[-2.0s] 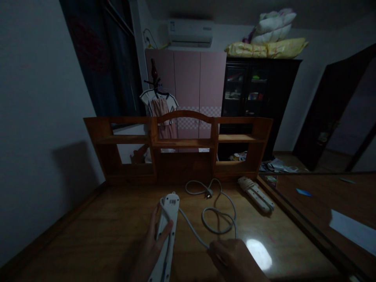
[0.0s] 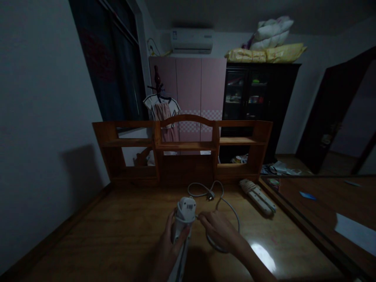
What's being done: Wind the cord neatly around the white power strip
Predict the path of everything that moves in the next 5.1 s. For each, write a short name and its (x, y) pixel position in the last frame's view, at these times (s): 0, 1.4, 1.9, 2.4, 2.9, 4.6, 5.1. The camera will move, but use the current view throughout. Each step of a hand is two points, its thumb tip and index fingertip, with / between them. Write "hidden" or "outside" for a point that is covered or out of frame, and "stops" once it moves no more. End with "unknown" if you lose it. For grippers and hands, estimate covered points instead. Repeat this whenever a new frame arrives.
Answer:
white power strip with cord: (182, 237) (196, 240) (193, 242) (186, 239) (190, 241) (162, 227) (107, 227)
left hand: (186, 226)/(177, 209) (197, 231)/(192, 214) (194, 224)/(195, 218) (189, 222)/(187, 214) (193, 223)/(191, 211) (168, 218)/(151, 203) (117, 217)/(98, 211)
right hand: (201, 215)/(200, 223) (197, 206)/(196, 206) (209, 197)/(200, 212) (195, 220)/(200, 218) (198, 216)/(208, 225) (213, 212)/(220, 217) (256, 180)/(256, 182)

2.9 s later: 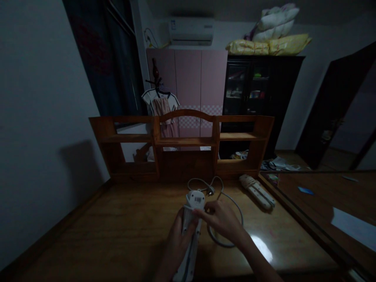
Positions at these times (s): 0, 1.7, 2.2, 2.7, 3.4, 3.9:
white power strip with cord: (190, 235) (162, 221) (107, 222) (119, 229) (118, 232) (128, 238)
left hand: (194, 218)/(192, 206) (168, 213)/(151, 198) (117, 212)/(97, 206) (129, 218)/(110, 208) (130, 221)/(109, 210) (136, 230)/(116, 216)
right hand: (198, 210)/(208, 220) (213, 206)/(220, 211) (257, 176)/(257, 178) (255, 114)/(246, 123) (236, 93)/(231, 87) (224, 180)/(217, 180)

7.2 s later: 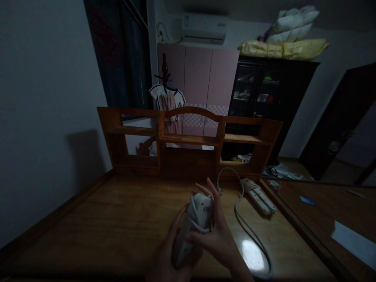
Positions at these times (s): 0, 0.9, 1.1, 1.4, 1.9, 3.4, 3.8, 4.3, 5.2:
white power strip with cord: (192, 230) (196, 228) (195, 228) (195, 228) (192, 236) (164, 215) (172, 217) (184, 228) (184, 229)
left hand: (198, 242)/(185, 209) (199, 239)/(190, 213) (199, 239)/(190, 216) (198, 237)/(189, 217) (195, 232)/(181, 211) (168, 209)/(160, 196) (174, 215)/(166, 200) (188, 221)/(182, 203) (188, 232)/(171, 206)
right hand: (189, 234)/(211, 182) (204, 201)/(200, 196) (206, 200)/(199, 196) (205, 200)/(199, 196) (208, 199)/(207, 182) (197, 205)/(199, 206) (209, 204)/(207, 203) (209, 220)/(205, 219) (197, 207)/(204, 212)

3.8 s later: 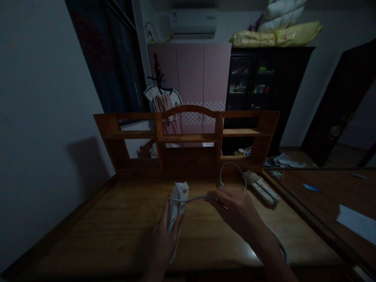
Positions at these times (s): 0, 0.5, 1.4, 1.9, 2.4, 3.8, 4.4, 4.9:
white power strip with cord: (176, 215) (189, 224) (189, 226) (191, 228) (184, 221) (215, 250) (200, 230) (180, 225)
left hand: (179, 213)/(170, 199) (193, 218)/(186, 201) (192, 228)/(175, 205) (194, 230)/(177, 203) (187, 221)/(175, 202) (216, 275)/(216, 244) (203, 238)/(188, 216) (183, 214)/(177, 205)
right hand: (210, 199)/(209, 199) (211, 215)/(207, 214) (200, 203)/(208, 208) unknown

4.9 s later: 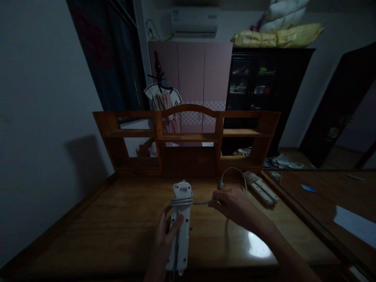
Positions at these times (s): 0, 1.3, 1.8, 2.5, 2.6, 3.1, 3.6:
white power strip with cord: (180, 225) (207, 246) (215, 246) (220, 251) (216, 247) (184, 229) (185, 227)
left hand: (183, 214)/(177, 205) (208, 256)/(211, 231) (213, 268)/(202, 230) (212, 272)/(204, 229) (209, 266)/(199, 224) (188, 225)/(178, 212) (188, 218)/(185, 210)
right hand: (211, 205)/(215, 207) (210, 231)/(211, 225) (205, 222)/(203, 217) (203, 222)/(203, 216) (205, 215)/(204, 211) (201, 209)/(204, 219) (201, 216)/(208, 213)

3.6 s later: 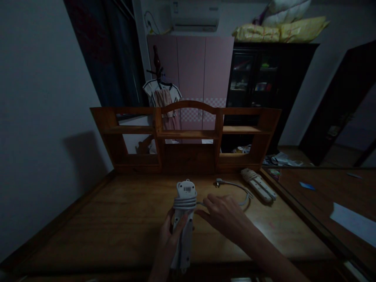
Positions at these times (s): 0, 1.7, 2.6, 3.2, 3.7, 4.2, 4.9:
white power strip with cord: (183, 222) (163, 215) (217, 243) (187, 226) (182, 223) (186, 220) (198, 217)
left hand: (186, 214)/(184, 206) (171, 211)/(163, 204) (208, 262)/(202, 217) (193, 226)/(182, 208) (188, 221)/(179, 207) (191, 219)/(178, 203) (204, 226)/(182, 199)
right hand: (199, 212)/(206, 209) (213, 201)/(211, 199) (203, 227)/(201, 222) (207, 197)/(203, 196) (197, 213)/(193, 195) (202, 209)/(202, 193) (190, 214)/(192, 207)

